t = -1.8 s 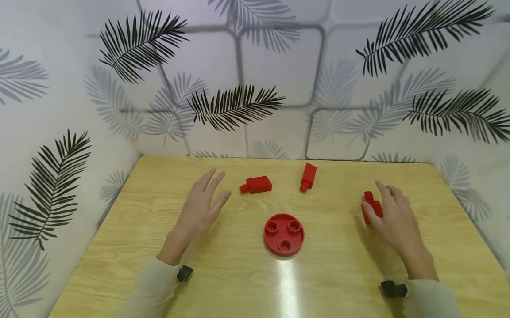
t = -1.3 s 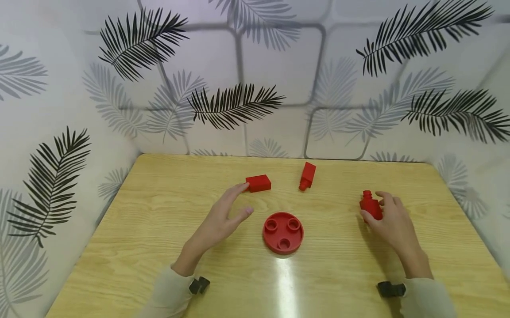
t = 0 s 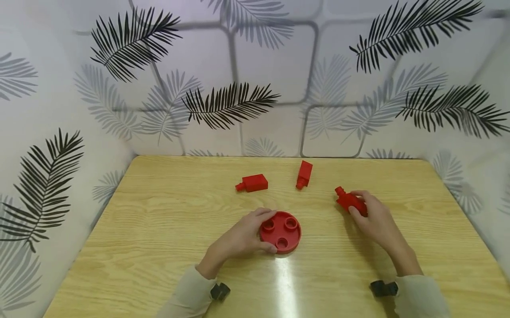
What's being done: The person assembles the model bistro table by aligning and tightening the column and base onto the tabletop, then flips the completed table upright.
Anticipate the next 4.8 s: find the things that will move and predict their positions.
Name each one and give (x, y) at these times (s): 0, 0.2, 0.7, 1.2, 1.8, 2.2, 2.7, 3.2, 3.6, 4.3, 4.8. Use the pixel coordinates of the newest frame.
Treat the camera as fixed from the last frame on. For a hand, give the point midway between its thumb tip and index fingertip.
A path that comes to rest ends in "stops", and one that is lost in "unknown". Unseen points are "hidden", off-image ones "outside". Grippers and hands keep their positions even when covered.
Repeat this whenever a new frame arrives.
red block leg with threaded tip: (351, 202) (349, 197) (337, 193) (322, 199) (307, 210) (303, 213) (294, 214) (294, 215) (291, 215) stops
right hand: (344, 197) (342, 194) (335, 189) (320, 198) (309, 205) (305, 205) (297, 206) (294, 208) (295, 207) (288, 207) (289, 205)

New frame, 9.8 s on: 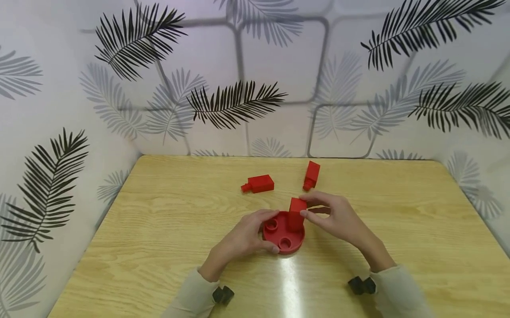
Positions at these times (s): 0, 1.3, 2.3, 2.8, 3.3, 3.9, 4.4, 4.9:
round red tabletop with three sockets: (284, 232) (283, 232) (284, 233) (284, 233) (287, 233) (282, 227) (279, 221) (275, 219)
red block leg with threaded tip: (312, 175) (312, 175) (312, 175) (312, 175) (311, 175) (313, 176) (316, 177) (321, 181)
left hand: (280, 225) (279, 224) (279, 224) (288, 210) (300, 206) (294, 209) stops
right hand: (298, 203) (297, 207) (299, 204) (313, 178) (311, 167) (310, 172) (311, 171) (314, 175)

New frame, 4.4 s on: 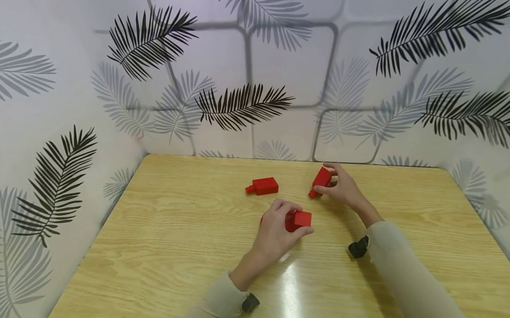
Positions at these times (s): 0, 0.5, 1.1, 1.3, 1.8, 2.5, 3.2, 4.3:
round red tabletop with three sockets: (284, 223) (280, 221) (283, 214) (285, 213) stops
red block leg with threaded tip: (300, 221) (297, 223) (283, 221) (280, 216) (278, 215) (276, 213) stops
red block leg with threaded tip: (321, 181) (326, 185) (328, 187) (328, 189) (331, 190) (325, 195) (317, 204) (304, 212)
left hand: (304, 215) (301, 215) (285, 214) (281, 211) (285, 212) (278, 207) stops
right hand: (316, 175) (319, 178) (322, 182) (323, 181) (327, 183) (325, 186) (319, 198) (306, 203)

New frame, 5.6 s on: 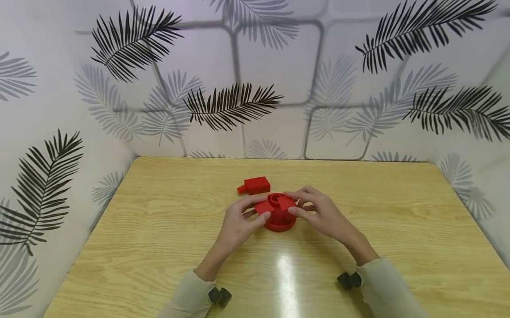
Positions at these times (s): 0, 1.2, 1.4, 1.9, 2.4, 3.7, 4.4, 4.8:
red block leg with threaded tip: (285, 207) (291, 204) (295, 205) (296, 207) stops
left hand: (269, 202) (269, 202) (270, 202) (269, 203) (270, 202) (269, 203) (297, 203) (297, 202)
right hand: (286, 200) (293, 194) (293, 196) (296, 202) (295, 203) (296, 199) (286, 174) (277, 178)

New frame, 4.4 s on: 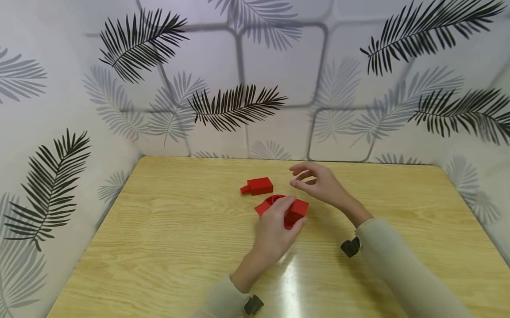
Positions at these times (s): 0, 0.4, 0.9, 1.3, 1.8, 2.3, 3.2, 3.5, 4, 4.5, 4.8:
red block leg with threaded tip: (264, 209) (264, 211) (264, 207) (263, 206) (265, 202) (266, 200) (264, 195) (265, 194) (266, 195) (273, 194) (274, 194)
red block leg with threaded tip: (296, 211) (298, 211) (296, 216) (296, 216) (290, 222) (286, 225) (273, 223) (270, 222) (270, 221) (263, 216) (262, 214)
red block leg with threaded tip: (259, 186) (259, 186) (259, 186) (259, 185) (270, 179) (288, 175) (308, 190) (313, 195) (310, 200) (305, 206) (299, 210)
left hand: (300, 204) (300, 204) (298, 208) (296, 210) (292, 216) (294, 219) (282, 218) (277, 215) (275, 217) (266, 210) (266, 208)
right hand: (289, 175) (280, 179) (271, 181) (269, 182) (279, 178) (295, 173) (317, 183) (321, 187) (316, 192) (309, 196) (303, 200)

